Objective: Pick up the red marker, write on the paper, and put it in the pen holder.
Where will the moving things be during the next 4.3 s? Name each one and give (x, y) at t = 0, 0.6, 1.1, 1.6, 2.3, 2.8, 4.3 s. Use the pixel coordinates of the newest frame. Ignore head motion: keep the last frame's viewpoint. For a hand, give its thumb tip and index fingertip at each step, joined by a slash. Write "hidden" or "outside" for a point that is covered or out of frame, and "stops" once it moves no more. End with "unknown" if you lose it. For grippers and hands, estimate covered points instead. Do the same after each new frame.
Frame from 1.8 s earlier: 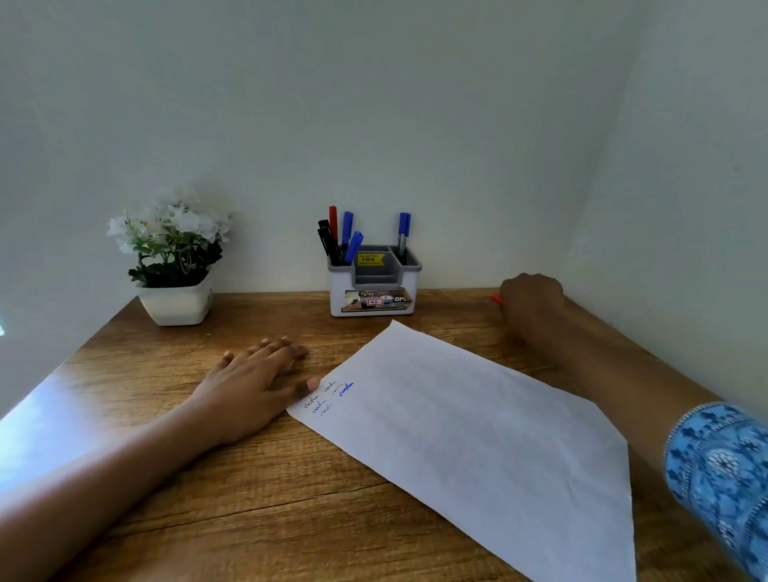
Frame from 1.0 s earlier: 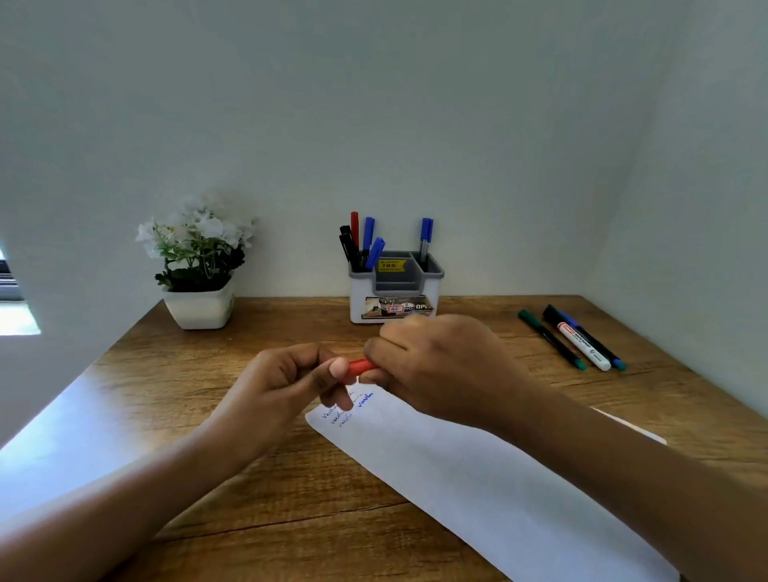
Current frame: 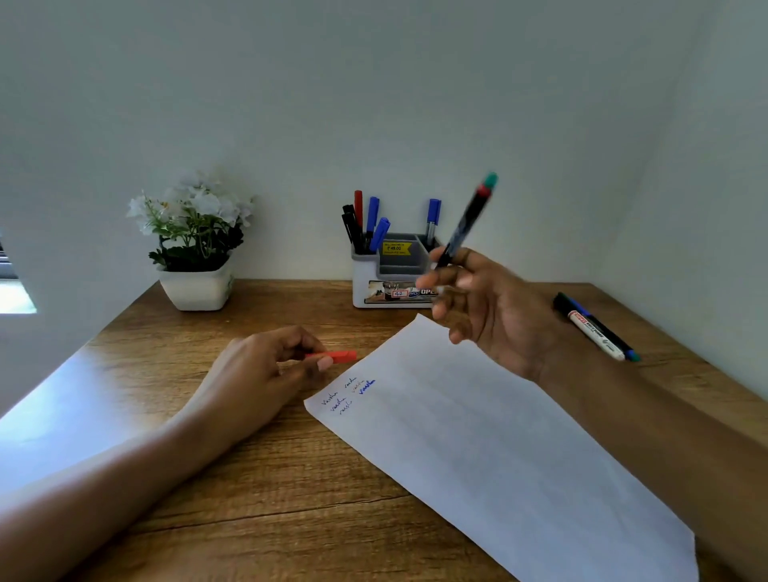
black marker with red cap: (464, 226) (423, 323) (421, 327) (420, 324) (424, 324) (425, 323) (383, 296)
left hand: (332, 357)/(331, 354) (334, 383)/(328, 368) (335, 383)/(328, 369) (334, 383)/(328, 368) (334, 383)/(328, 369) (333, 381)/(327, 369) (324, 344)/(318, 320)
right hand: (450, 273)/(428, 256) (385, 347)/(382, 348) (384, 347)/(382, 350) (387, 347)/(383, 350) (388, 342)/(390, 346) (389, 338)/(389, 342) (366, 295)/(368, 297)

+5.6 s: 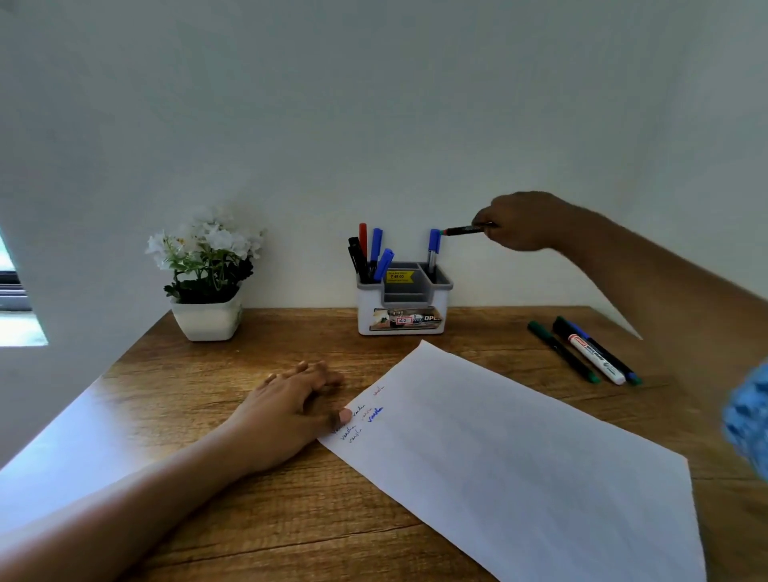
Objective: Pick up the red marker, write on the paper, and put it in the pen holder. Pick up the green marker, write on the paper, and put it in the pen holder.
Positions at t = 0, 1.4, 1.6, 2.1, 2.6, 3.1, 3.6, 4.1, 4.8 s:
black marker with red cap: (473, 228) (448, 280) stops
black marker with green cap: (563, 352) (569, 357) (554, 325) (384, 392) (402, 391) (467, 302) (435, 355) stops
left hand: (355, 406)/(351, 363) (354, 409)/(346, 367) (354, 408)/(345, 364) (363, 389)/(373, 398) (368, 396)/(368, 392) (342, 397)/(348, 380) (345, 409)/(347, 386) stops
right hand: (483, 227)/(473, 227) (552, 348)/(557, 338) (556, 327)/(553, 319) (380, 390)/(385, 389) (374, 409)/(396, 393) (469, 274)/(422, 283) (400, 326)/(369, 357) (394, 372)/(405, 373) (395, 368)/(402, 372)

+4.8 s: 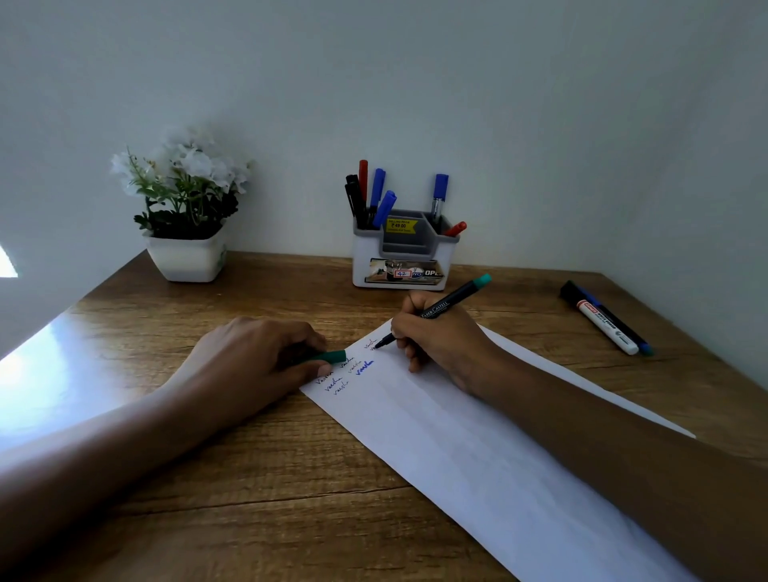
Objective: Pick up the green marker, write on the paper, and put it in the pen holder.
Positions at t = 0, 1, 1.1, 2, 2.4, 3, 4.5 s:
black marker with green cap: (433, 312) (432, 321) (435, 316) (452, 274) (425, 271) (363, 325) (489, 163)
left hand: (332, 364)/(335, 342) (333, 364)/(333, 342) (333, 365)/(333, 343) (327, 336)/(331, 324) (322, 327)/(326, 323) (340, 336)/(336, 360) (340, 360)/(345, 320)
right hand: (389, 322)/(397, 326) (383, 324)/(394, 329) (386, 322)/(396, 329) (385, 299)/(383, 287) (391, 270)/(365, 279) (337, 317)/(341, 325) (495, 164)/(475, 166)

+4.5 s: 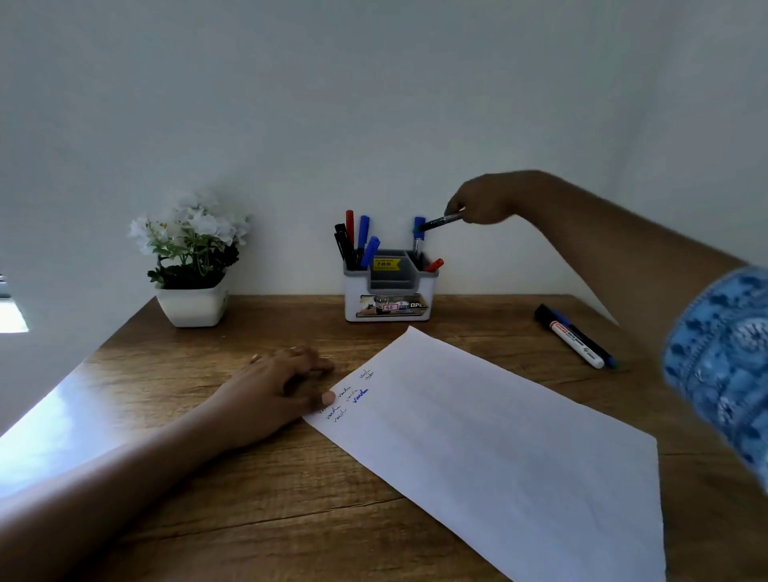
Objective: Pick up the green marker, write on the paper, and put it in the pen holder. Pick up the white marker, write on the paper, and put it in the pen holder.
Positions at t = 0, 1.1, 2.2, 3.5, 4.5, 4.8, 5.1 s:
black marker with green cap: (450, 218) (440, 257) stops
white marker with black cap: (571, 338) (571, 338) (399, 361) (376, 375) (453, 305) (429, 323) (426, 339)
left hand: (337, 390)/(340, 353) (337, 392)/(340, 358) (338, 378)/(355, 344) (346, 364)/(347, 386) (329, 379)/(335, 358) (332, 390)/(338, 369) (332, 395)/(335, 372)
right hand: (463, 209)/(447, 210) (552, 299)/(560, 295) (405, 362)/(415, 346) (336, 384)/(366, 368) (418, 309)/(413, 298) (391, 337)/(389, 342) (391, 361)/(396, 361)

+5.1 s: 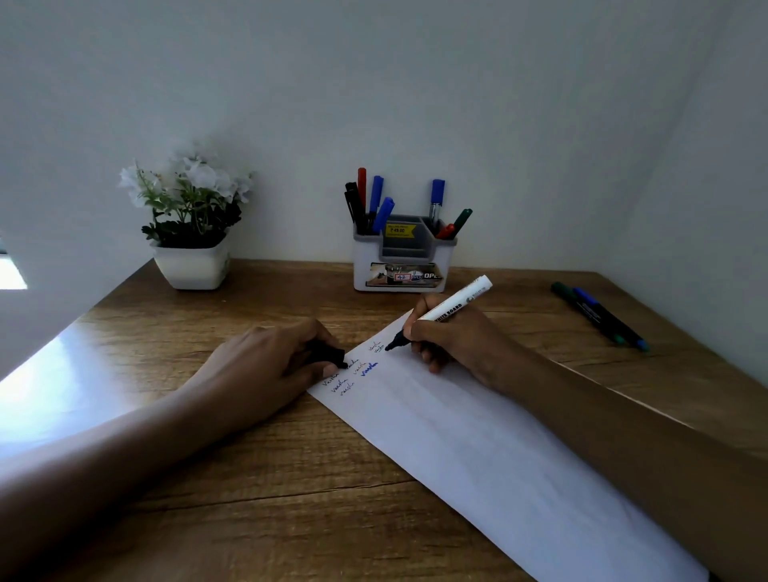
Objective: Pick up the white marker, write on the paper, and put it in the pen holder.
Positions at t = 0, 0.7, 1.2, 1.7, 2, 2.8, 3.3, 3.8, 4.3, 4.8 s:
white marker with black cap: (443, 311) (440, 314) (441, 314) (442, 313) (446, 312) (439, 290) (404, 285) (396, 284) (407, 250) (471, 152)
left hand: (337, 367)/(341, 342) (337, 367)/(341, 343) (339, 367)/(343, 345) (339, 367)/(341, 343) (338, 367)/(341, 344) (336, 346)/(334, 320) (326, 330)/(333, 291) (326, 301)/(318, 338) (337, 285)/(341, 325) (328, 367)/(329, 314)
right hand: (403, 333)/(407, 333) (402, 333)/(408, 335) (405, 331)/(410, 334) (405, 328)/(409, 330) (409, 327)/(416, 329) (388, 302)/(396, 292) (384, 280)/(376, 279) (381, 271)/(372, 285) (382, 251)/(379, 255) (483, 145)/(471, 145)

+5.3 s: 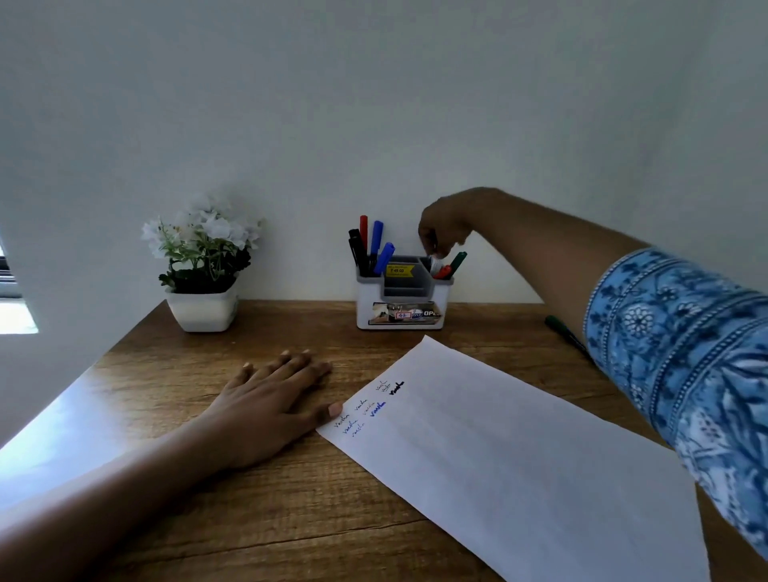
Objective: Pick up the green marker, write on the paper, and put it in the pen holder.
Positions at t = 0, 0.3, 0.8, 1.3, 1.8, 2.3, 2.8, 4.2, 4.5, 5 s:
black marker with green cap: (569, 337) (569, 337) (569, 337) (569, 337) (576, 329) (414, 349) (396, 378) (457, 331) (448, 332) (448, 333)
left hand: (340, 409)/(335, 353) (340, 407)/(335, 353) (343, 410)/(337, 356) (346, 404)/(336, 356) (342, 413)/(336, 356) (365, 385)/(366, 351) (368, 372)/(366, 397) (347, 393)/(359, 365) (350, 402)/(366, 367) (346, 402)/(360, 372)
right hand: (442, 254)/(434, 251) (425, 211)/(433, 209) (570, 313)/(573, 311) (578, 336)/(601, 326) (573, 328)/(585, 317) (422, 348)/(417, 338) (385, 375)/(389, 369) (410, 342)/(409, 343) (410, 353)/(411, 353) (411, 351)/(416, 352)

